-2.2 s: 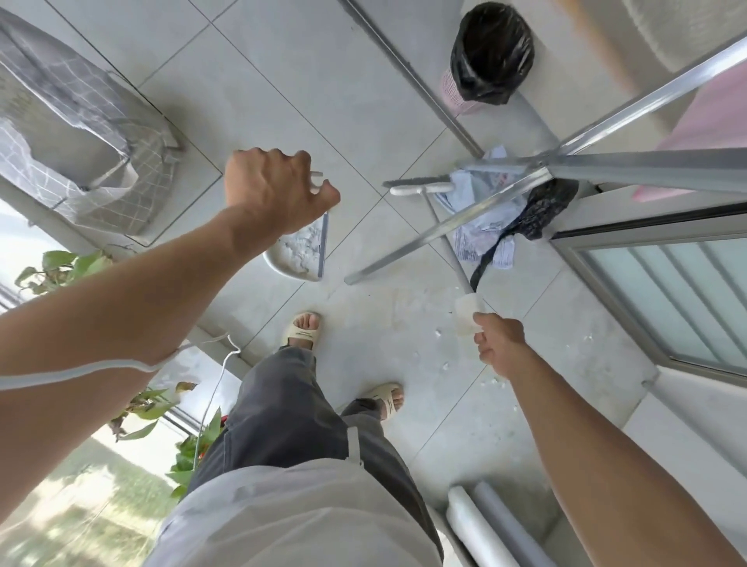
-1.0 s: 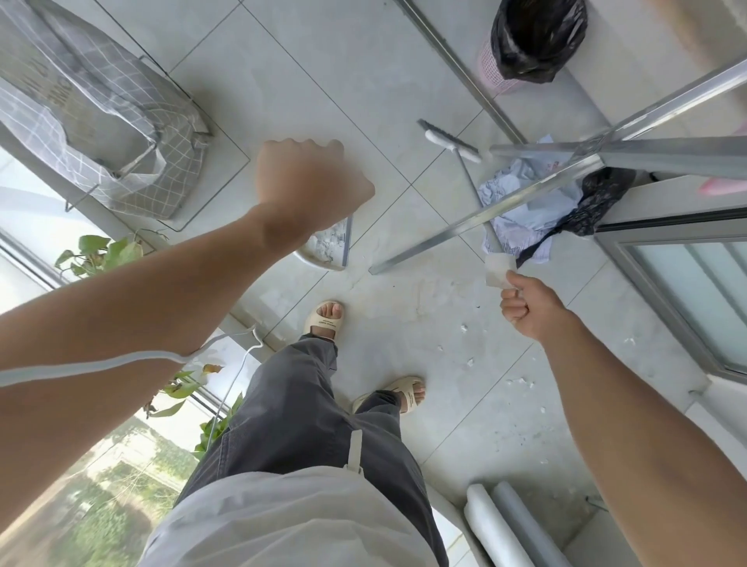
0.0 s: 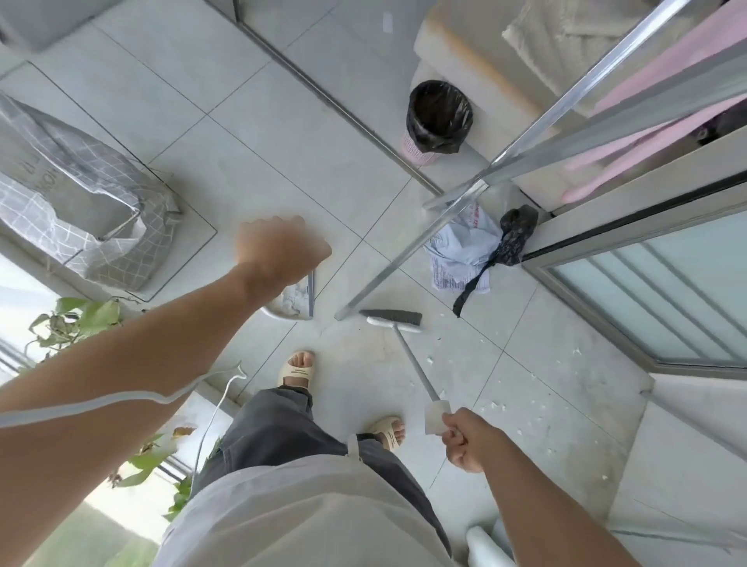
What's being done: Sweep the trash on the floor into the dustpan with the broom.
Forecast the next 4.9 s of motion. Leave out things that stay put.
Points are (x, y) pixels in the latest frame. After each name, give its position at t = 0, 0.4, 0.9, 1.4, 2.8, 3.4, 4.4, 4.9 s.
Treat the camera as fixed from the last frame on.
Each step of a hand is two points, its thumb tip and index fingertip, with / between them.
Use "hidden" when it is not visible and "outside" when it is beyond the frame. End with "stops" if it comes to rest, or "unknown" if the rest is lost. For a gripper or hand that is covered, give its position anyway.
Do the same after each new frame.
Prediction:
white and grey broom: (411, 354) (433, 385) (469, 411) (458, 399) (519, 454) (529, 486) (495, 476) (508, 476)
white long-handled dustpan: (289, 292) (340, 333) (394, 384) (416, 424) (501, 434) (488, 422) (457, 396) (455, 393)
left hand: (322, 235)/(291, 239) (413, 201)/(369, 201) (530, 289)/(482, 268) (482, 310)/(438, 298) (563, 374)/(525, 345) (538, 365)/(511, 341) (513, 368)/(495, 332) (518, 369)/(497, 335)
right hand: (442, 426)/(442, 433) (471, 452)/(468, 458) (511, 499)/(509, 504) (500, 478)/(500, 483) (540, 532)/(535, 528) (525, 536)/(512, 523) (449, 505)/(454, 502) (468, 565)/(479, 556)

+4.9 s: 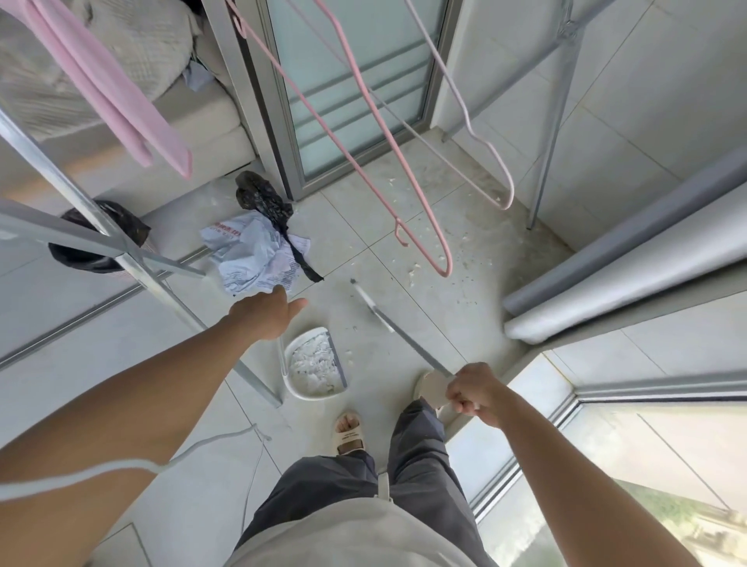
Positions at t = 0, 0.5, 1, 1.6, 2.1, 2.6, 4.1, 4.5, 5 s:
white and grey broom: (403, 334) (380, 352) (372, 365) (383, 365) (378, 331) (376, 337) (549, 294) (524, 270) (545, 230)
white long-handled dustpan: (312, 362) (310, 361) (316, 360) (323, 358) (325, 359) (320, 362) (484, 305) (468, 281) (468, 250)
left hand: (303, 298)/(274, 301) (301, 299)/(272, 301) (313, 295)/(284, 293) (325, 294)/(295, 293) (329, 297)/(299, 298) (309, 298)/(280, 300) (443, 231)/(419, 241) (442, 216)/(419, 229) (446, 219)/(424, 232)
right hand: (458, 403)/(454, 390) (457, 422)/(455, 414) (428, 414)/(426, 406) (422, 422)/(420, 414) (421, 404)/(420, 390) (421, 414)/(424, 397) (557, 333)/(557, 329) (553, 305)/(546, 305) (554, 258)/(555, 256)

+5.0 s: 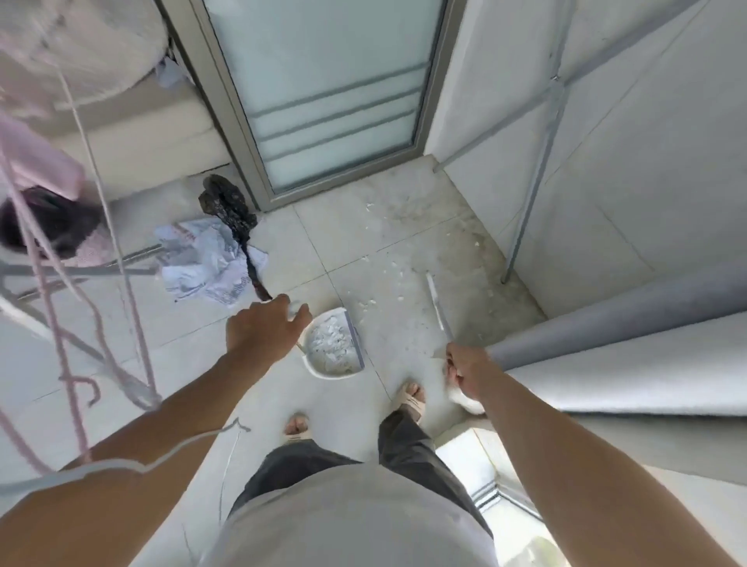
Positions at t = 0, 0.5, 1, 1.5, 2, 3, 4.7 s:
white and grey broom: (445, 324) (450, 268) (397, 285) (342, 342) (339, 345) (523, 284) (569, 303)
white long-handled dustpan: (329, 344) (354, 343) (299, 360) (276, 366) (267, 369) (327, 340) (452, 268)
left hand: (304, 307)/(286, 313) (282, 301)/(265, 317) (245, 326)/(226, 340) (250, 310)/(227, 321) (245, 310)/(220, 317) (330, 276)/(306, 283) (455, 227)/(432, 229)
right hand: (448, 359)/(448, 357) (466, 306)/(469, 302) (433, 312)/(427, 312) (396, 353)/(392, 352) (381, 375)/(376, 376) (531, 318)/(532, 316) (559, 325)/(565, 320)

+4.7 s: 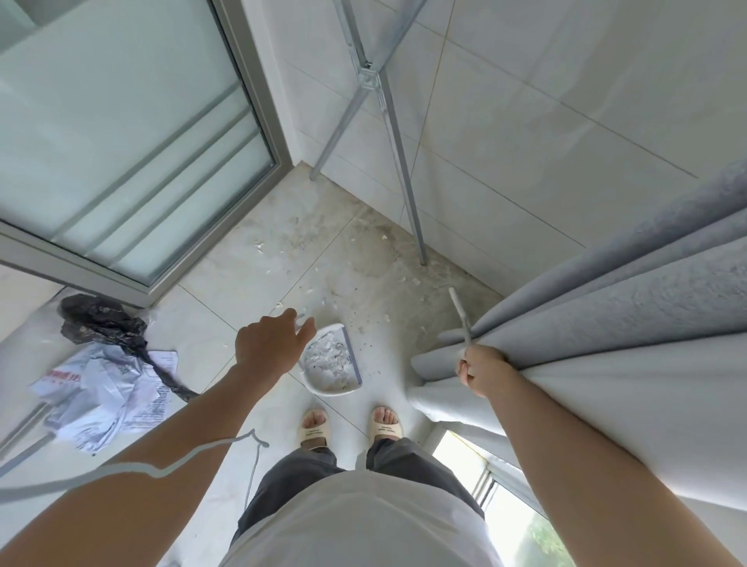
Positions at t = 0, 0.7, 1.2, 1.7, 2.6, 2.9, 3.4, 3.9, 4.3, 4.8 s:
white and grey broom: (466, 327) (437, 328) (407, 347) (392, 375) (407, 373) (412, 372) (384, 385) (394, 319) (449, 266) (492, 267)
white long-handled dustpan: (328, 360) (334, 354) (330, 362) (332, 376) (335, 387) (325, 396) (302, 430) (315, 393) (327, 345) (342, 332)
left hand: (309, 317)/(290, 323) (318, 303)/(294, 304) (303, 316)/(280, 319) (301, 323)/(275, 326) (320, 340)/(300, 331) (304, 356)/(280, 355) (248, 378)/(251, 361) (263, 337)/(258, 326) (280, 303)/(271, 294) (300, 269)/(286, 280)
right hand: (466, 353)/(468, 350) (471, 372)/(466, 366) (457, 376)/(449, 372) (441, 399)/(440, 394) (453, 398)/(450, 390) (444, 400)/(437, 391) (420, 385)/(421, 372) (417, 324)/(420, 322) (487, 266)/(481, 267) (525, 255)/(525, 249)

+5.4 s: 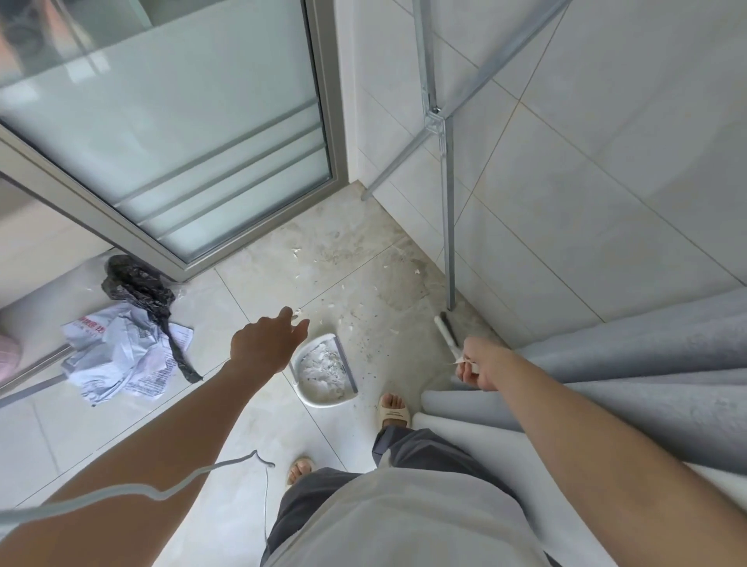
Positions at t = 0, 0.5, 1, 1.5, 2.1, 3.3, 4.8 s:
white and grey broom: (454, 348) (457, 325) (433, 313) (387, 331) (374, 354) (297, 382) (269, 394)
white long-handled dustpan: (321, 371) (319, 371) (317, 367) (317, 366) (314, 372) (140, 499) (166, 504)
left hand: (304, 318)/(286, 318) (294, 314)/(274, 319) (286, 320)/(277, 318) (293, 317)/(270, 318) (272, 328)/(251, 327) (19, 484)/(8, 489) (94, 467)/(83, 471)
right hand: (469, 361)/(459, 360) (499, 343)/(491, 342) (501, 330)/(492, 332) (462, 334)/(458, 334) (442, 357)/(440, 356) (329, 404)/(324, 399) (334, 408)/(330, 409)

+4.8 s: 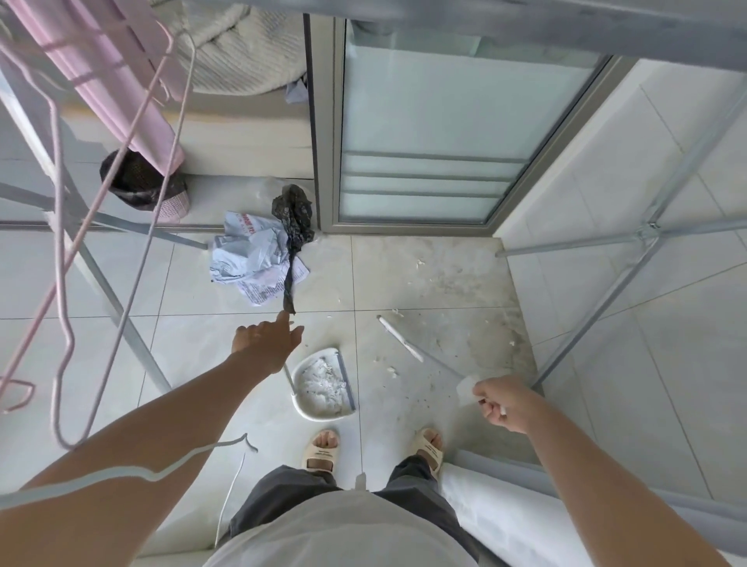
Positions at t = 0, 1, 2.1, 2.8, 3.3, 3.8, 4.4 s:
white and grey broom: (428, 357) (380, 384) (392, 314) (346, 316) (334, 339) (335, 344) (339, 361)
white long-handled dustpan: (321, 385) (312, 384) (304, 402) (262, 398) (244, 400) (237, 398) (255, 401)
left hand: (299, 324)/(281, 322) (304, 330)/(287, 326) (245, 361)/(234, 374) (216, 371)/(204, 364) (207, 359)/(192, 358) (197, 353)/(190, 348) (206, 366)/(188, 367)
right hand: (480, 401)/(474, 400) (424, 413)/(421, 411) (427, 320)/(420, 320) (380, 335)/(373, 331) (400, 337)/(395, 336) (410, 333)/(403, 333) (414, 358)/(408, 360)

